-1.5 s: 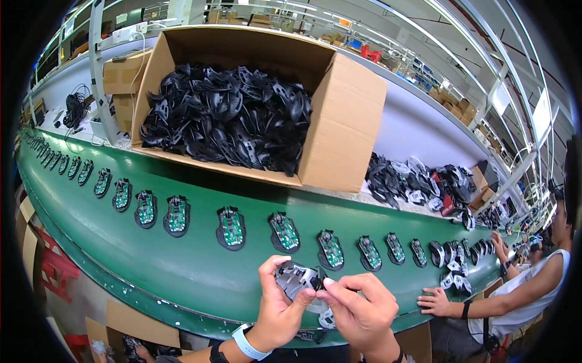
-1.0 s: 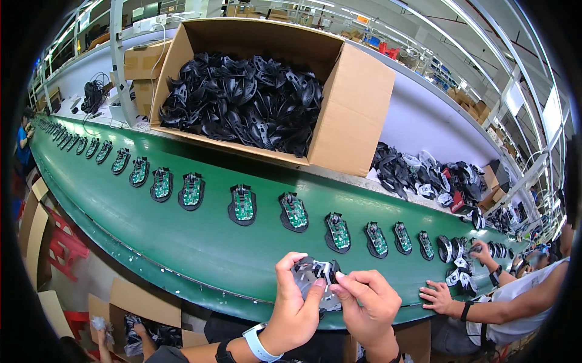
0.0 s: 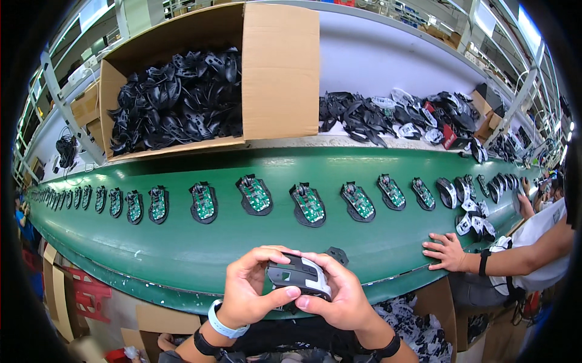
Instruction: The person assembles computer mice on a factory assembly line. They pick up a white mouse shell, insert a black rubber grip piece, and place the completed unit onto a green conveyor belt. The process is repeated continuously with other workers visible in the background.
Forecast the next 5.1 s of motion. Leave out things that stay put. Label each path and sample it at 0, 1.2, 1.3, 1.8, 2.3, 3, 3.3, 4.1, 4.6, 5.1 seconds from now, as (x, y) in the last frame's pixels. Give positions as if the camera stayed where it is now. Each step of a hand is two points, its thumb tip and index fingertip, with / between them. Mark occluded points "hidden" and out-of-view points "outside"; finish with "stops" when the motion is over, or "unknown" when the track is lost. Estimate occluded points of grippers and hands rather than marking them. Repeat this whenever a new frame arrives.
white and black mouse shell: (298, 277) (390, 185) (390, 186) (384, 185) (392, 191) (406, 192) stops
white and black mouse shell: hidden hidden hidden hidden hidden hidden hidden (311, 341) (261, 214) (256, 224)
black rubber grip piece: hidden hidden hidden hidden hidden hidden hidden hidden (356, 137) (308, 225)
left hand: (297, 292)/(285, 260) (231, 223)/(230, 229) (226, 222)/(227, 229) (224, 225)/(225, 230) (228, 229)/(228, 233) (217, 227)/(217, 230) (259, 266)/(252, 266) (296, 307)/(328, 321) (253, 212)/(258, 188) (240, 208)/(263, 193)
right hand: (295, 300)/(302, 256) (392, 196)/(387, 178) (390, 197)/(386, 180) (383, 188)/(384, 174) (390, 192)/(391, 177) (393, 299)/(391, 302) (339, 314)/(349, 305) (327, 350)/(318, 341) (358, 147)/(360, 136) (306, 227)/(307, 209)

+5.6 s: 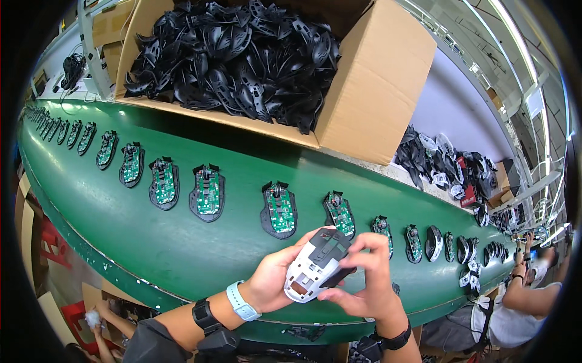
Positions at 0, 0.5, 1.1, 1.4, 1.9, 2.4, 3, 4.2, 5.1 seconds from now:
white and black mouse shell: (316, 264) (318, 301) (301, 332) (271, 345) (279, 345) (272, 230) (261, 207) (283, 249) (309, 334)
black rubber grip piece: (338, 277) (332, 322) (324, 353) hidden hidden hidden hidden hidden hidden
black rubber grip piece: hidden hidden hidden hidden hidden (275, 109) (267, 92) (301, 248) (310, 352)
left hand: (307, 246)/(334, 231) (304, 279)/(334, 285) (264, 303)/(306, 322) (229, 302)/(271, 313) (251, 311)/(288, 322) (271, 235)/(266, 191) (258, 203)/(250, 172) (296, 273)/(284, 213) (309, 348)/(300, 318)
right hand: (318, 299)/(344, 259) (330, 331)/(329, 267) outside/(301, 311) outside/(272, 327) outside/(287, 323) (274, 116)/(281, 106) (287, 96)/(288, 94) (306, 248)/(308, 220) (313, 354)/(326, 316)

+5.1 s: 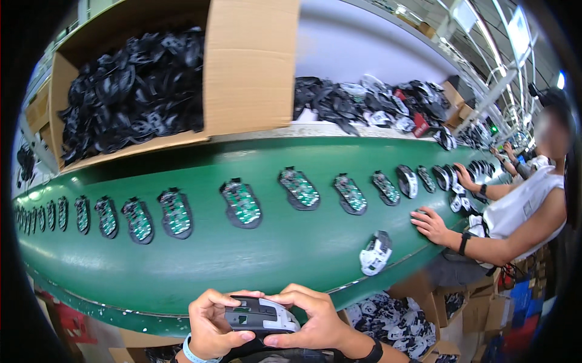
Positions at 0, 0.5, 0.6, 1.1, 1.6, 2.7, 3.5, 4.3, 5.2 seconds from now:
white and black mouse shell: (259, 317) (398, 191) (397, 181) (385, 184) (399, 188) stops
white and black mouse shell: (376, 253) (376, 253) (376, 253) (376, 253) (376, 253) (215, 302) (198, 255) (219, 259) (242, 252)
left hand: (254, 331)/(236, 302) (249, 266)/(244, 249) (236, 266)/(235, 259) (210, 253)/(219, 258) (228, 265)/(232, 265) (197, 277)/(208, 249) (204, 248)/(201, 215) (208, 252)/(208, 219) (201, 229)/(233, 226)
right hand: (265, 336)/(266, 295) (385, 208)/(387, 187) (392, 193)/(392, 175) (381, 193)/(380, 177) (387, 195)/(396, 170) (353, 303)/(359, 293) (384, 326)/(381, 324) (371, 296)/(366, 292) (262, 263)/(266, 211)

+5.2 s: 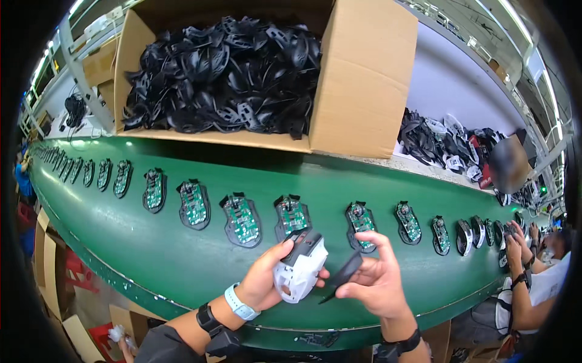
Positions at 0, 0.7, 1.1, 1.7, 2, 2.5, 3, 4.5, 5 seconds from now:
white and black mouse shell: (300, 265) (323, 268) (321, 296) (269, 231) (271, 228) (265, 221) (276, 230) (362, 337) (429, 224)
black rubber grip piece: hidden hidden hidden hidden (254, 114) (253, 141) (263, 216) hidden hidden
left hand: (282, 242)/(313, 245) (311, 251)/(330, 241) (320, 292)/(340, 284) (248, 220)/(266, 199) (254, 224)/(258, 191) (256, 220)/(231, 186) (266, 226)/(248, 204) (343, 360)/(344, 334) (322, 282)/(318, 275)
right hand: (343, 291)/(357, 240) (326, 295)/(339, 245) (323, 321)/(311, 273) (282, 156)/(282, 138) (257, 124)/(265, 114) (259, 148)/(258, 140) (270, 232)/(267, 219) (367, 362)/(385, 324) (425, 237)/(432, 218)

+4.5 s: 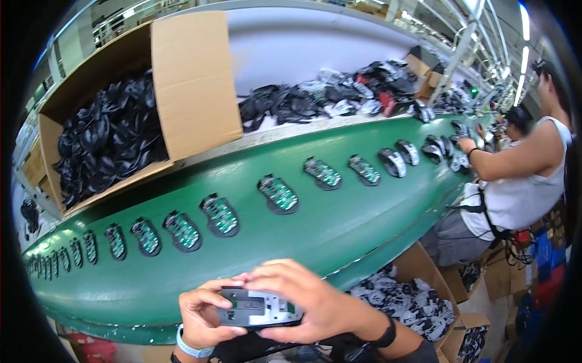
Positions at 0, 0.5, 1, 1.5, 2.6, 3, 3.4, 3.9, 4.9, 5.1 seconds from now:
white and black mouse shell: (259, 307) (315, 174) (271, 188) (273, 194) (286, 188) (295, 185) stops
white and black mouse shell: hidden hidden hidden hidden hidden hidden (345, 306) (331, 323) (180, 249) (186, 243)
black rubber grip piece: hidden hidden hidden hidden hidden hidden hidden hidden (263, 113) (225, 229)
left hand: (248, 333)/(228, 304) (220, 267)/(214, 262) (212, 264)/(207, 264) (203, 263)/(198, 262) (199, 261)/(196, 262) (187, 258)/(187, 260) (184, 267)/(183, 269) (236, 315)/(232, 275) (174, 244)/(185, 226) (170, 234)/(189, 212)
right hand: (267, 331)/(250, 286) (314, 190)/(310, 170) (277, 200)/(267, 181) (281, 196)/(271, 179) (286, 203)/(299, 174) (369, 300)/(373, 300) (347, 317)/(355, 305) (347, 331)/(333, 305) (265, 120)/(267, 111) (231, 233)/(233, 215)

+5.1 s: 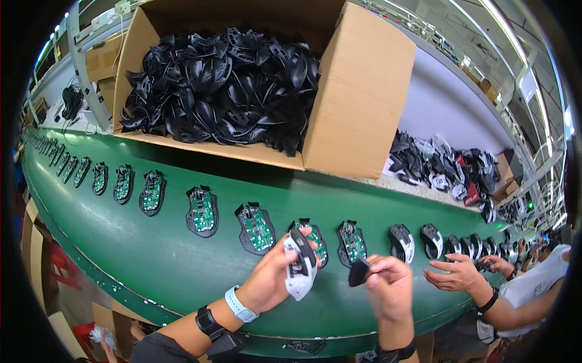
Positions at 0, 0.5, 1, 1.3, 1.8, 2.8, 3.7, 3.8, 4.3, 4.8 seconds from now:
white and black mouse shell: (300, 264) (286, 264) (287, 266) (310, 289) (314, 313) (330, 283) (234, 217) (233, 214) (233, 233) (302, 291)
black rubber grip piece: (359, 271) (322, 271) (313, 264) (326, 301) hidden hidden hidden hidden hidden hidden
black rubber grip piece: hidden hidden hidden hidden hidden hidden hidden (253, 138) (268, 173) (328, 291)
left hand: (293, 251)/(308, 229) (267, 241)/(300, 224) (267, 244)/(298, 224) (292, 267)/(324, 261) (302, 289)/(323, 291) (329, 293)/(325, 249) (212, 206)/(215, 188) (208, 204)/(211, 188) (222, 214)/(224, 195) (320, 307)/(293, 258)
right hand: (366, 278)/(373, 262) (313, 290)/(319, 274) (305, 287)/(320, 266) (312, 316)/(346, 262) (328, 338)/(325, 285) (320, 306)/(343, 267) (242, 200)/(255, 170) (241, 155)/(250, 136) (283, 174)/(283, 174) (346, 303)/(341, 306)

